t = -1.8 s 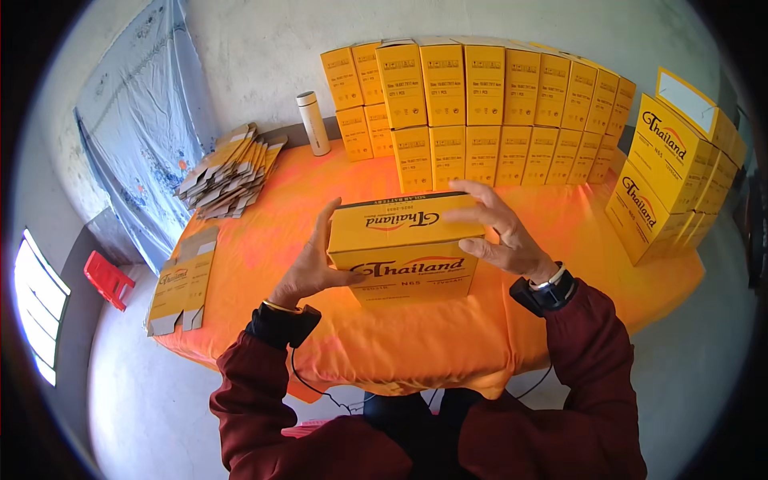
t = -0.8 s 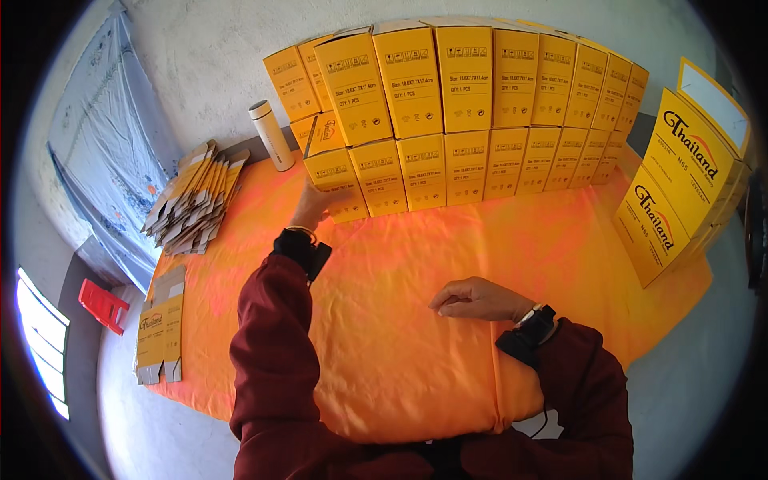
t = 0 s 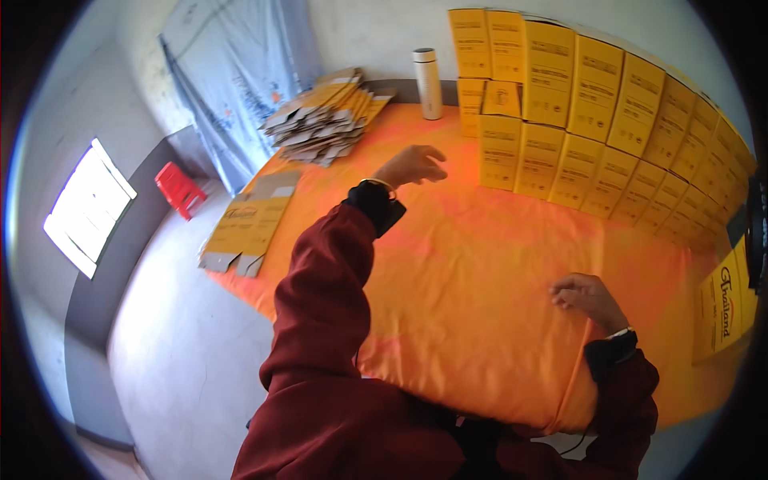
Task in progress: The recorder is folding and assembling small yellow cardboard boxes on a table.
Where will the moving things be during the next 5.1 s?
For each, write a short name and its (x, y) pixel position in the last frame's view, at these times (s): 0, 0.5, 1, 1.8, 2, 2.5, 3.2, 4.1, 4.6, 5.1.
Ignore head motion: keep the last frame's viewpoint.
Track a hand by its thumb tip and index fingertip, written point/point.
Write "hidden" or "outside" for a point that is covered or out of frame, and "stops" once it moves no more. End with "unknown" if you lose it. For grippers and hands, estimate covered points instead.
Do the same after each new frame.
yellow Thailand cardboard box: (250, 224) (257, 218) (271, 217) (424, 245) (481, 181) (508, 203) (523, 218) (532, 234) (527, 244) (524, 247)
left hand: (437, 176)/(435, 162) (264, 253)/(251, 251) (290, 241)/(278, 238) (425, 228)/(423, 201) (349, 139)/(307, 95) (443, 200)/(439, 150) (453, 246)/(449, 158) (423, 221)/(434, 152) (428, 252)/(438, 161) (429, 214)/(446, 172)
right hand: (559, 293)/(551, 292) (566, 253)/(557, 254) (570, 256)/(563, 255) (472, 254)/(472, 215) (550, 199)/(541, 180) (589, 197)/(574, 162) (613, 230)/(594, 179) (598, 238)/(596, 201) (575, 239)/(577, 224) (568, 239)/(563, 206)

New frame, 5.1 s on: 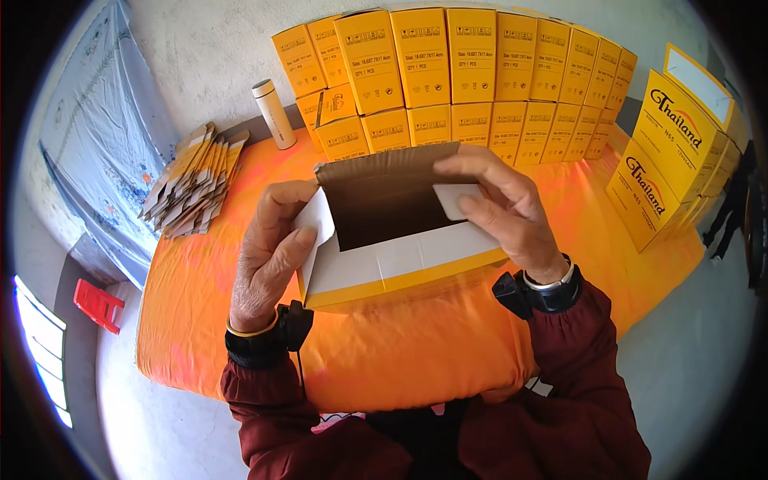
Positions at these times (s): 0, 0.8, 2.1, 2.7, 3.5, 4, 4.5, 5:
yellow Thailand cardboard box: (400, 234) (398, 249) (396, 262) (390, 258) (389, 254) (401, 237) (403, 235) (411, 236)
left hand: (315, 235)/(318, 189) (331, 253)/(347, 223) (360, 268)/(354, 245) (352, 264)/(355, 218) (341, 310)/(326, 239) (399, 290)/(390, 240) (399, 293)/(401, 245) (380, 255)/(348, 217)
right hand: (463, 204)/(446, 175) (448, 245)/(452, 208) (438, 244)/(432, 216) (423, 247)/(410, 211) (450, 310)/(445, 255) (441, 281)/(431, 241) (445, 287)/(432, 250) (460, 240)/(463, 213)

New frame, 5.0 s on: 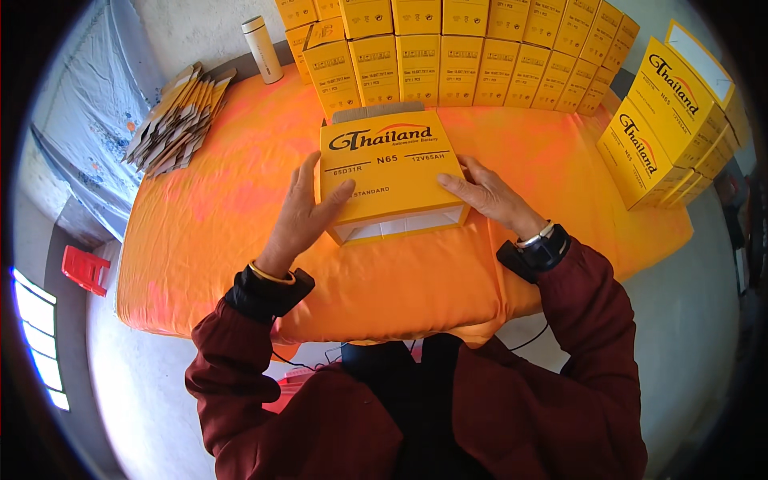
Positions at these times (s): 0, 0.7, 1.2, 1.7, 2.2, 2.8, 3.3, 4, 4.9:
yellow Thailand cardboard box: (389, 172) (379, 146) (387, 182) (381, 181) (377, 178) (374, 177) (379, 174) (385, 175) (390, 172)
left hand: (354, 189)/(325, 151) (341, 207)/(332, 167) (329, 183)/(316, 167) (384, 244)/(385, 173) (366, 247)/(359, 193) (370, 278)/(366, 227) (373, 262)/(384, 222) (391, 268)/(394, 232) (353, 227)/(345, 177)
right hand: (440, 179)/(445, 155) (431, 209)/(431, 149) (443, 183)/(446, 178) (423, 207)/(422, 163) (411, 231)/(418, 167) (405, 222)/(407, 163) (412, 218)/(413, 160) (383, 211)/(356, 183) (433, 211)/(414, 166)

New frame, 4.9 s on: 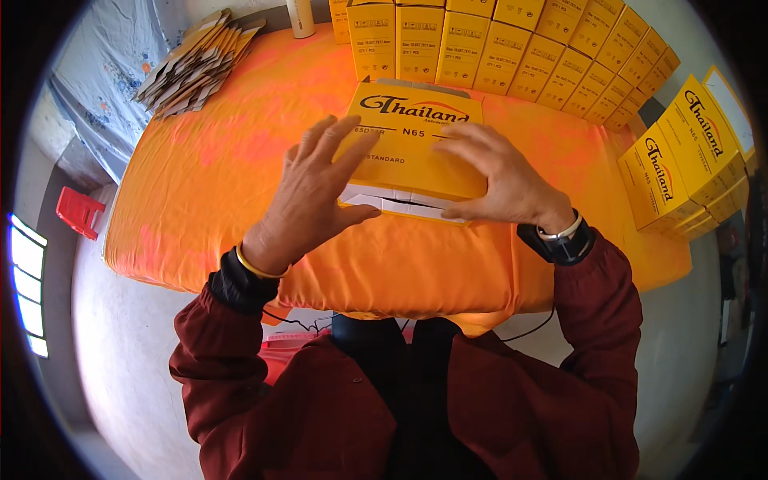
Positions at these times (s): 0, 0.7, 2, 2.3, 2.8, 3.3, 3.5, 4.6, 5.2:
yellow Thailand cardboard box: (414, 146) (422, 134) (434, 84) (435, 69) (438, 64) (433, 90) (404, 125) (414, 105) (408, 131)
left hand: (368, 195)/(371, 144) (352, 143)/(351, 124) (324, 95)/(333, 63) (308, 107)/(308, 69) (318, 104)/(320, 60) (318, 99)/(322, 89) (283, 88)/(290, 72) (316, 105)/(329, 88) (357, 122)/(358, 61)
right hand: (451, 193)/(440, 145) (469, 140)/(461, 127) (497, 95)/(469, 82) (494, 102)/(465, 90) (472, 113)/(460, 90) (479, 122)/(474, 92) (466, 118)/(451, 94) (479, 143)/(459, 118) (430, 165)/(443, 143)

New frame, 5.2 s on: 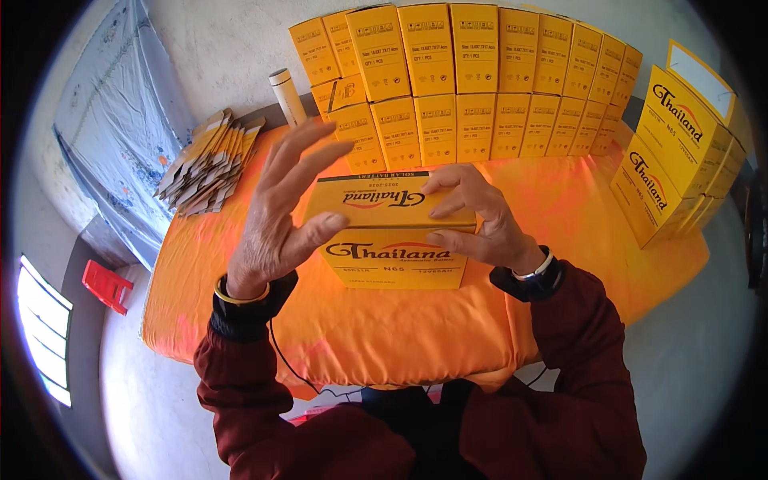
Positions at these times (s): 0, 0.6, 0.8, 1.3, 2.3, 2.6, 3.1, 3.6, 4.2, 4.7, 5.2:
yellow Thailand cardboard box: (391, 230) (394, 245) (388, 240) (252, 91) (314, 61) (333, 60) stops
left hand: (355, 219)/(347, 161) (345, 255)/(330, 185) (350, 267)/(340, 206) (232, 127)/(209, 124) (342, 115)/(301, 101) (316, 200)/(299, 172) (288, 286)/(282, 251) (305, 283)/(301, 245) (230, 182)/(222, 183) (202, 178)/(200, 175) (199, 184)/(201, 185)
right hand: (431, 242)/(439, 219) (437, 226)/(439, 212) (449, 202)/(447, 194) (390, 255)/(393, 255) (382, 269)/(379, 273) (401, 243)/(396, 249) (427, 215)/(425, 218) (439, 226)/(445, 224) (424, 242)/(444, 249) (417, 259)/(435, 268) (416, 260)/(430, 270)

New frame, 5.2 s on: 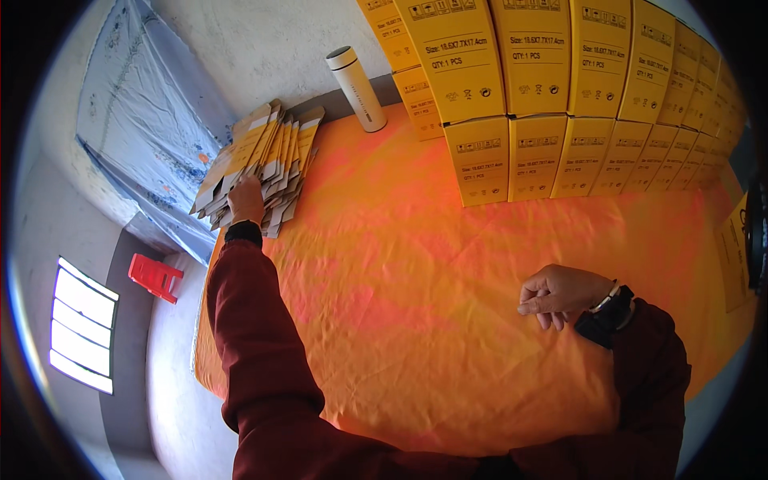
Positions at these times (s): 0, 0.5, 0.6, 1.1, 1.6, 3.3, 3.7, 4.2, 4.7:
bunch of flat yellow box blanks: (245, 161) (252, 218) (253, 246) (264, 340) stops
yellow Thailand cardboard box: (235, 155) (238, 204) (239, 230) (256, 311) (252, 303) (597, 277) (634, 398) (657, 406) (655, 413)
left hand: (251, 186)/(253, 186) (245, 289)/(247, 286) (247, 325)/(248, 323) (277, 372)/(260, 362) (279, 337)/(251, 322) (504, 317)/(435, 155) (424, 316)/(368, 179) (412, 317)/(397, 204) (453, 319)/(425, 203)
right hand: (522, 309)/(532, 316) (525, 295)/(533, 301) (526, 292)/(533, 298) (529, 269)/(534, 273) (530, 262)/(533, 266) (677, 214)/(647, 167) (650, 271)/(620, 180) (624, 254)/(623, 214) (631, 228)/(604, 185)

